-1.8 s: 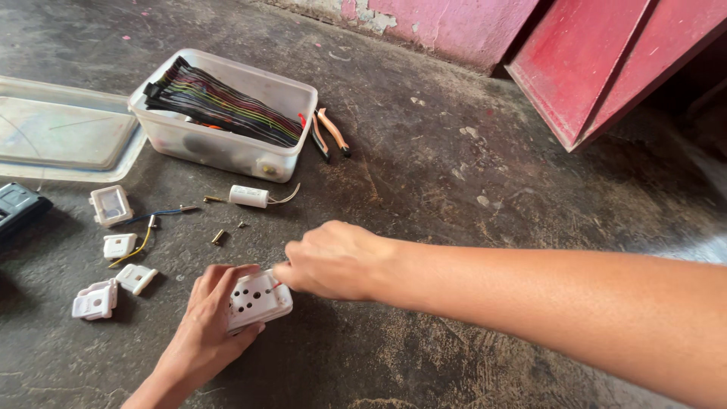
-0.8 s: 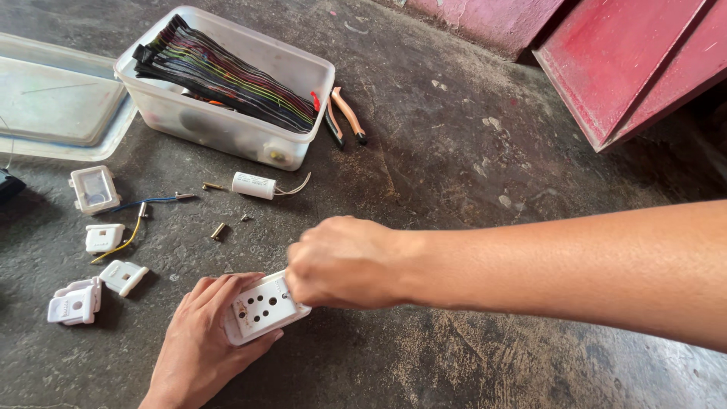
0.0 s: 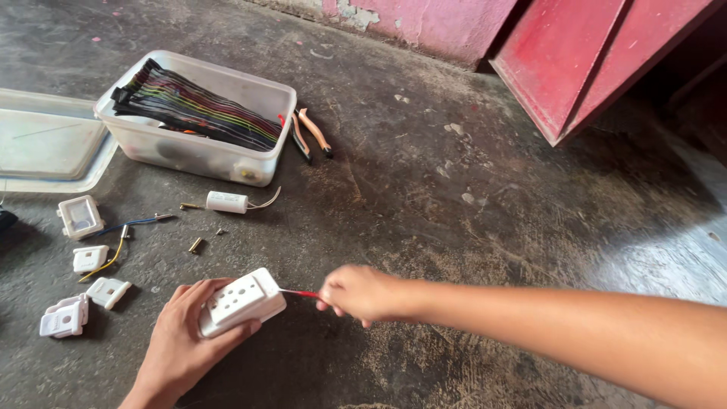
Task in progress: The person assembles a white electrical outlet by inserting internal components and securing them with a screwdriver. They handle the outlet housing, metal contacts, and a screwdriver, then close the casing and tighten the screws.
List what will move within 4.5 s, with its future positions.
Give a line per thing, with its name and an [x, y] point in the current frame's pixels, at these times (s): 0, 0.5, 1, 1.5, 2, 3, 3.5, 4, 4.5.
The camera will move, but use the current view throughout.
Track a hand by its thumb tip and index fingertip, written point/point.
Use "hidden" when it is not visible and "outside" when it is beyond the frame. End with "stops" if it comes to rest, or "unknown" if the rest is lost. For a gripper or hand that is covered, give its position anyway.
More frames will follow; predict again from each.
white electrical outlet box with hinged lid: [241, 302] [240, 280] [281, 283] [329, 285] [318, 281] [324, 269] [340, 283] [344, 268] [338, 268]
red and amber screwdriver: [316, 295] [348, 325] [363, 330] stops
left hand: [254, 325]/[233, 286] [231, 284]/[228, 256] [252, 288]/[278, 268] [316, 289]/[315, 249] [275, 290]/[293, 258] [309, 275]/[307, 241] [329, 293]/[321, 252] [347, 287]/[331, 240] [332, 278]/[322, 238]
right hand: [327, 297]/[330, 310] [347, 339]/[349, 309] [282, 280]/[303, 257] [336, 276]/[339, 251] [373, 241]/[360, 243] [326, 245]/[327, 240] [338, 266]/[338, 262] [344, 249]/[338, 245] [333, 246]/[327, 243]

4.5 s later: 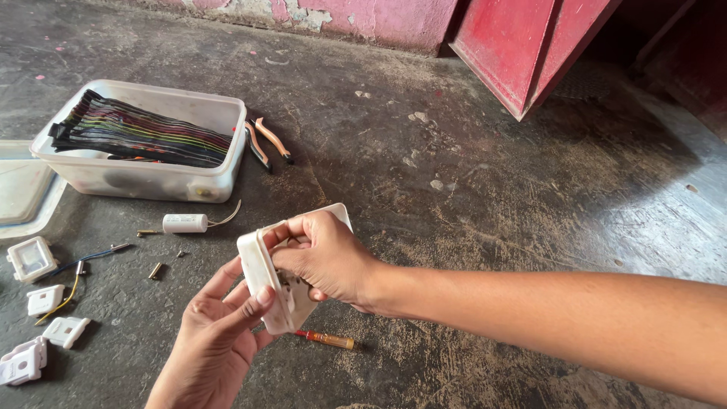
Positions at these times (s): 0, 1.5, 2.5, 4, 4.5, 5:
left hand: [268, 290]/[265, 250] [255, 280]/[267, 273] [261, 270]/[282, 266] [252, 270]/[277, 262] [252, 269]/[288, 266] [263, 266]/[291, 270]
right hand: [265, 258]/[263, 254] [306, 296]/[274, 255] [295, 240]/[304, 247] [283, 293]/[280, 244] [319, 255]/[309, 250] [325, 291]/[309, 243]

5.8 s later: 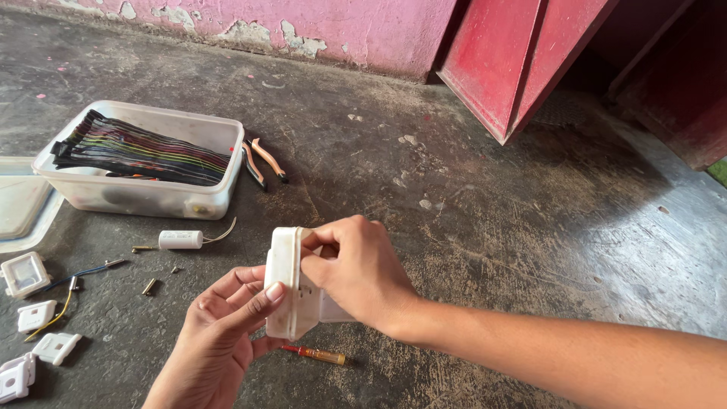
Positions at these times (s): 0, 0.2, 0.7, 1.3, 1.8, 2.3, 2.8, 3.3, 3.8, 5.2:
white electrical outlet box with hinged lid: [294, 284] [293, 284] [290, 283] [299, 275] [295, 253] [292, 295] [286, 305] [282, 292] [286, 300] [286, 306]
left hand: [272, 288]/[275, 277] [274, 294]/[273, 278] [266, 288]/[273, 276] [286, 281]/[287, 269] [291, 282]/[284, 263] [271, 283]/[264, 232] [263, 286]/[274, 246] [247, 277]/[272, 234] [255, 286]/[272, 240] [265, 301]/[273, 248]
right hand: [302, 259]/[296, 256] [297, 262]/[293, 260] [289, 258]/[288, 257] [302, 245]/[297, 251] [288, 258]/[287, 250] [284, 278]/[285, 269] [269, 290]/[285, 289] [276, 279]/[273, 265] [267, 287]/[272, 279] [269, 297]/[271, 288]

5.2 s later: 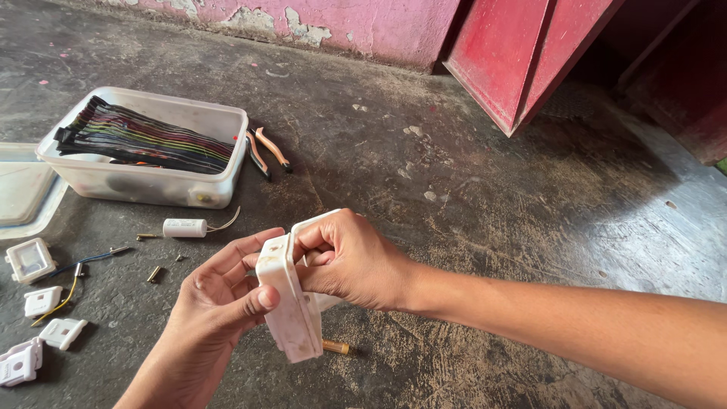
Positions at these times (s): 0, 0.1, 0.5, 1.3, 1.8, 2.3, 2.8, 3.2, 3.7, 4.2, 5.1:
white electrical outlet box with hinged lid: [294, 297] [292, 298] [297, 292] [311, 316] [266, 313] [267, 305] [250, 294] [251, 283] [259, 268] stops
red and amber screwdriver: [329, 344] [329, 344] [329, 344] [329, 344] [329, 344] [329, 344] [329, 344] [312, 337] [337, 225] [243, 213] [261, 221]
left hand: [274, 291]/[280, 239] [269, 287]/[281, 239] [273, 276]/[279, 236] [298, 309]/[282, 270] [221, 261]/[231, 275] [207, 271]/[222, 286] [199, 272]/[200, 260] [190, 254]/[203, 272] [198, 239]/[216, 247] [205, 242]/[221, 243] [205, 239]/[219, 234]
right hand: [278, 287]/[280, 279] [279, 289]/[283, 280] [286, 275]/[279, 269] [299, 260]/[286, 281] [344, 275]/[347, 274] [350, 339]/[354, 305] [349, 322]/[345, 308] [326, 359]/[310, 348] [364, 258]/[355, 252] [318, 287]/[293, 257] [330, 276]/[301, 259]

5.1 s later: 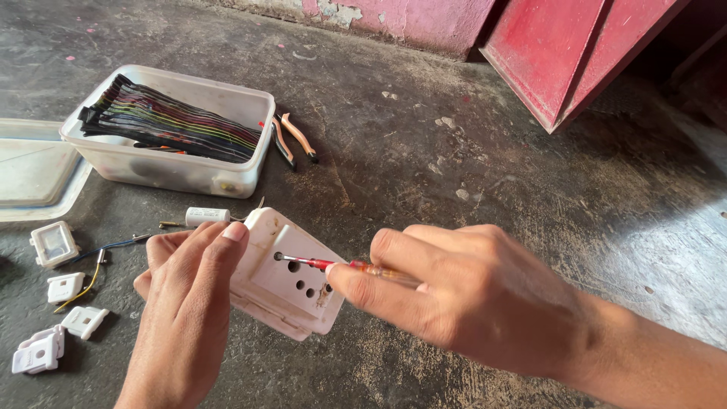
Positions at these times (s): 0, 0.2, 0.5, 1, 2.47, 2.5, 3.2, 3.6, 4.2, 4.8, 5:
white electrical outlet box with hinged lid: [285, 273] [285, 273] [283, 283] [291, 277] [271, 245] [270, 245] [279, 249] [283, 249] [283, 249] [285, 252] [278, 243]
red and amber screwdriver: [350, 268] [348, 270] [347, 278] [345, 271] [322, 241] [329, 240] [295, 265] [292, 260] [334, 263] [327, 264] [324, 260]
left hand: [233, 239]/[245, 232] [235, 240]/[245, 235] [240, 235]/[244, 252] [246, 230]/[249, 249] [217, 217]/[214, 233] [217, 217]/[215, 233] [226, 220]/[221, 239] [232, 216]/[222, 242] [231, 212]/[222, 239] [238, 215]/[229, 241] [240, 214]/[227, 235]
right hand: [372, 290]/[341, 271] [370, 296]/[339, 274] [367, 301]/[341, 280] [366, 292]/[336, 272] [324, 248]/[297, 243] [327, 246]/[302, 234] [336, 308]/[308, 259] [355, 312]/[301, 245] [358, 307]/[308, 257] [358, 294]/[311, 259] [357, 286]/[312, 252]

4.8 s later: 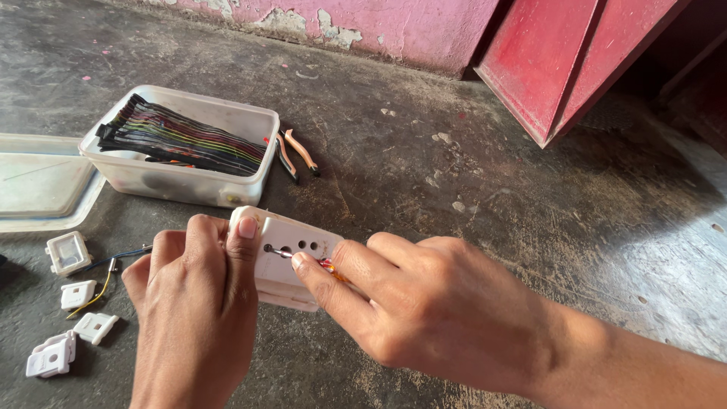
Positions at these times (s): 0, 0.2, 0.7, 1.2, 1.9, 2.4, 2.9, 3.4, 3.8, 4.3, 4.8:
white electrical outlet box with hinged lid: [289, 257] [283, 248] [271, 251] [272, 250] [252, 264] [266, 299] [244, 306] [229, 330] [246, 333] [264, 340] [324, 301]
red and amber screwdriver: hidden hidden [323, 254] hidden [378, 300] [385, 388] stops
left hand: [246, 222]/[236, 247] [248, 221]/[235, 241] [246, 230]/[225, 247] [249, 229]/[229, 244] [201, 240]/[224, 256] [210, 270]/[246, 256] [163, 276]/[221, 248] [159, 327]/[213, 211] [232, 323]/[244, 191] [253, 319]/[255, 193] [293, 268]/[300, 254]
right hand: [356, 295]/[313, 262] [355, 288]/[313, 256] [320, 266]/[299, 261] [330, 273]/[307, 250] [377, 302]/[364, 295] [365, 315]/[350, 294] outside/[267, 308] [305, 354]/[306, 341] [252, 292]/[249, 284] [261, 301]/[270, 301] [314, 265]/[327, 268]

